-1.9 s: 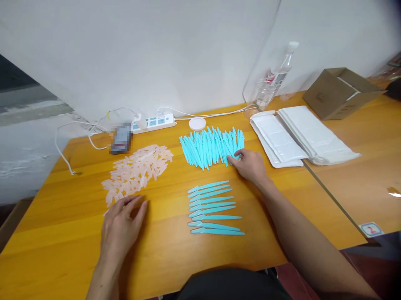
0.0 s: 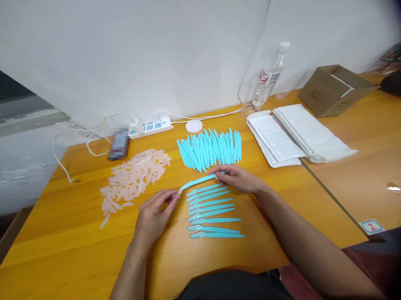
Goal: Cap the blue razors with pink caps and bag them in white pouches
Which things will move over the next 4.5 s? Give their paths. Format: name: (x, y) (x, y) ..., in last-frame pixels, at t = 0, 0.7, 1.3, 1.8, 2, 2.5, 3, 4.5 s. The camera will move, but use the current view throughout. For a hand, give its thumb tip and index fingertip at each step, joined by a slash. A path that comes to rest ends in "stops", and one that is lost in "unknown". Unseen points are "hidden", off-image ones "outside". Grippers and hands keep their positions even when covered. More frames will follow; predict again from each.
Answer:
blue razor: (202, 180) (204, 185) (216, 229) (219, 225) (213, 224) stops
pale pink cap: (180, 191) (191, 191) (197, 227) hidden hidden hidden hidden (191, 230)
left hand: (177, 197)/(180, 194) (185, 199)/(189, 193) (198, 244)/(204, 232) (218, 236)/(226, 219) (208, 226)/(216, 208) (205, 217)/(214, 201) (207, 222)/(219, 209) (169, 225)/(161, 188)
right hand: (214, 176)/(210, 177) (214, 183)/(210, 184) (223, 174)/(222, 177) (223, 167)/(224, 169) (223, 167)/(225, 169) (223, 166)/(225, 170) (223, 166)/(225, 170) (283, 153)/(288, 153)

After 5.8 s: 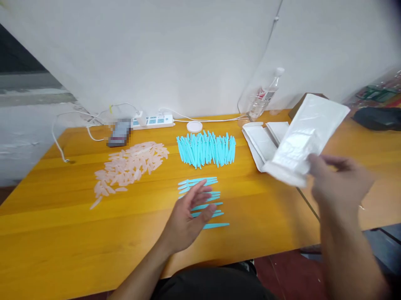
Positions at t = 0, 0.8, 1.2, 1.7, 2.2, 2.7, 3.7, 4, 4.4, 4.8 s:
blue razor with cap: (197, 180) (201, 179) (199, 171) (178, 172) hidden hidden hidden hidden hidden hidden
blue razor with cap: (198, 183) (198, 183) (198, 183) (198, 183) (196, 183) (181, 173) hidden hidden hidden hidden
blue razor with cap: (203, 183) (203, 183) (203, 183) (203, 183) (203, 183) (203, 183) (200, 186) (174, 171) hidden hidden
white padded pouch: (307, 140) (256, 195) (256, 187) (238, 183) (241, 188) (245, 189) (246, 189) (244, 188) (242, 188) (250, 190)
left hand: (213, 207)/(208, 183) (210, 182)/(209, 176) (200, 172)/(203, 171) (175, 167)/(155, 153) (198, 179)/(201, 179) (185, 171)/(186, 162) (202, 187)/(204, 187) (174, 172)/(161, 153) (205, 187)/(211, 178) (205, 191)/(208, 193)
right hand: (308, 156)/(316, 156) (236, 198)/(230, 172) (232, 192)/(227, 165) (220, 192)/(211, 164) (221, 197)/(215, 167) (225, 197)/(219, 169) (225, 197)/(222, 168) (224, 198)/(217, 170) (221, 194)/(218, 167) (231, 199)/(228, 170)

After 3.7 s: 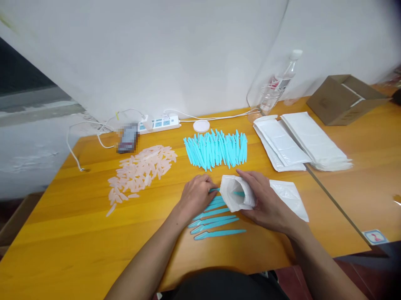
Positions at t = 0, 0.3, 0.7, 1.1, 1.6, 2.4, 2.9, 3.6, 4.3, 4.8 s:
blue razor with cap: (212, 190) (185, 179) hidden hidden hidden hidden hidden hidden hidden hidden
blue razor with cap: (209, 199) (209, 199) (209, 199) (218, 199) (204, 185) hidden hidden hidden hidden hidden
blue razor with cap: (213, 202) (213, 202) (213, 202) (213, 202) (213, 202) (201, 186) (226, 189) hidden hidden hidden
blue razor with cap: (212, 207) (212, 207) (212, 207) (212, 207) (212, 207) (212, 207) (212, 207) (220, 202) (185, 184) hidden
white padded pouch: (266, 197) (262, 196) (262, 195) (270, 197) (256, 193) (263, 186) (255, 189) (260, 188) (255, 190) (255, 190)
left hand: (214, 191)/(216, 191) (184, 181)/(169, 161) (219, 194)/(224, 184) (218, 195)/(221, 197) (190, 182)/(182, 174) (200, 191)/(202, 182) (223, 194)/(228, 186) (218, 206)/(219, 204) (172, 180)/(157, 176) (211, 198)/(213, 196)
right hand: (240, 203)/(235, 172) (240, 204)/(230, 174) (235, 200)/(231, 171) (247, 205)/(243, 174) (232, 200)/(224, 172) (239, 189)/(235, 159) (226, 196)/(222, 165) (236, 192)/(232, 161) (232, 197)/(224, 166) (231, 197)/(223, 166)

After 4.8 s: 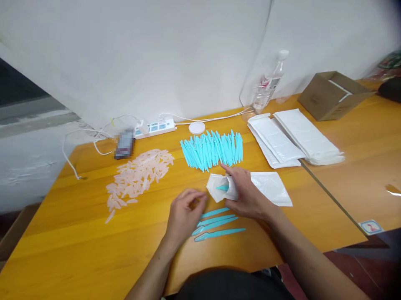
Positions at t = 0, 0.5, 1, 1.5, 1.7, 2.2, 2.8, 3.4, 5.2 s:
blue razor with cap: (211, 213) (218, 210) (179, 190) (187, 185) (211, 192) (220, 189) hidden hidden hidden
blue razor with cap: (214, 225) (214, 225) (214, 225) (214, 225) (214, 225) (214, 225) (214, 225) (222, 220) hidden
blue razor: (212, 221) (212, 221) (212, 221) (212, 221) (212, 221) (221, 216) (190, 186) (221, 190) hidden
pale pink cap: (194, 226) (194, 226) (194, 226) (194, 226) (196, 221) (203, 206) (210, 189) hidden hidden
left hand: (210, 199)/(212, 196) (215, 211)/(216, 212) (176, 190)/(154, 176) (179, 186)/(168, 178) (212, 200)/(217, 192) (218, 216)/(220, 218) (181, 186)/(167, 178) (222, 222)/(223, 223) (209, 200)/(197, 175)

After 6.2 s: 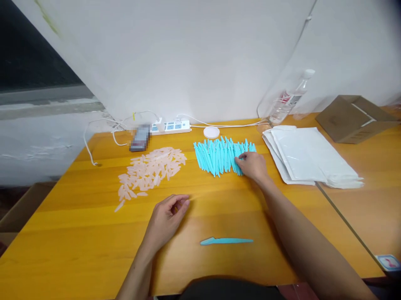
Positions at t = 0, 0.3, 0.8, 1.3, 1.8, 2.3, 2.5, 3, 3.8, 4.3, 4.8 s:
blue razor: (241, 160) (244, 159) (215, 191) (217, 188) (218, 185) (218, 189) (218, 193) (216, 191) (217, 193) (223, 224) (226, 233)
pale pink cap: hidden hidden (175, 170) (189, 186) (194, 186) (203, 190) (204, 195) (202, 194) (201, 195) (203, 225) (207, 237)
blue razor: hidden hidden hidden hidden hidden hidden hidden hidden (211, 157) (224, 163) (218, 179)
left hand: (187, 202)/(190, 200) (180, 200)/(182, 197) (179, 174)/(179, 174) (186, 183)/(186, 181) (191, 189)/(194, 186) (201, 191)/(203, 193) (206, 197)/(210, 191) (206, 195)/(210, 190) (205, 196)/(208, 193) (211, 224)/(212, 228) (184, 201)/(187, 197)
right hand: (236, 158)/(238, 159) (244, 155)/(243, 158) (217, 191)/(219, 196) (219, 187)/(220, 193) (220, 186)/(222, 191) (219, 188)/(218, 193) (219, 190)/(219, 195) (216, 164)/(220, 166) (211, 161)/(211, 163) (224, 170)/(227, 168) (217, 180)/(215, 182)

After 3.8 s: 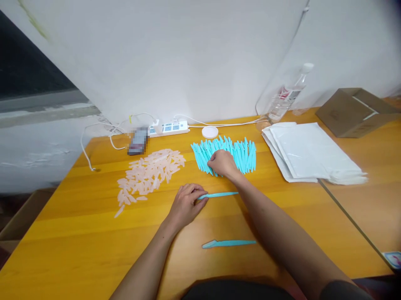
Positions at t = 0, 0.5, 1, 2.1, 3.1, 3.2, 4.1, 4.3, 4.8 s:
blue razor: (218, 195) (225, 227) (229, 236) stops
pale pink cap: (202, 197) (204, 228) (209, 241) stops
blue razor: (211, 158) (223, 165) (218, 180) (218, 185) (222, 187) (223, 188) (229, 229) stops
pale pink cap: hidden hidden hidden (172, 176) (206, 188) (209, 189) (210, 231) stops
left hand: (206, 198)/(209, 195) (213, 227)/(214, 231) (184, 205)/(187, 201) (172, 183)/(175, 180) (205, 189)/(206, 191) (208, 191)/(209, 190) (211, 221)/(217, 208) (187, 188)/(189, 182) (178, 172)/(179, 172)
right hand: (211, 162)/(211, 164) (224, 171)/(227, 169) (217, 182)/(216, 184) (218, 185)/(216, 190) (216, 189)/(215, 192) (216, 190)/(216, 194) (222, 165)/(226, 165) (223, 162)/(225, 163) (229, 158)/(229, 158)

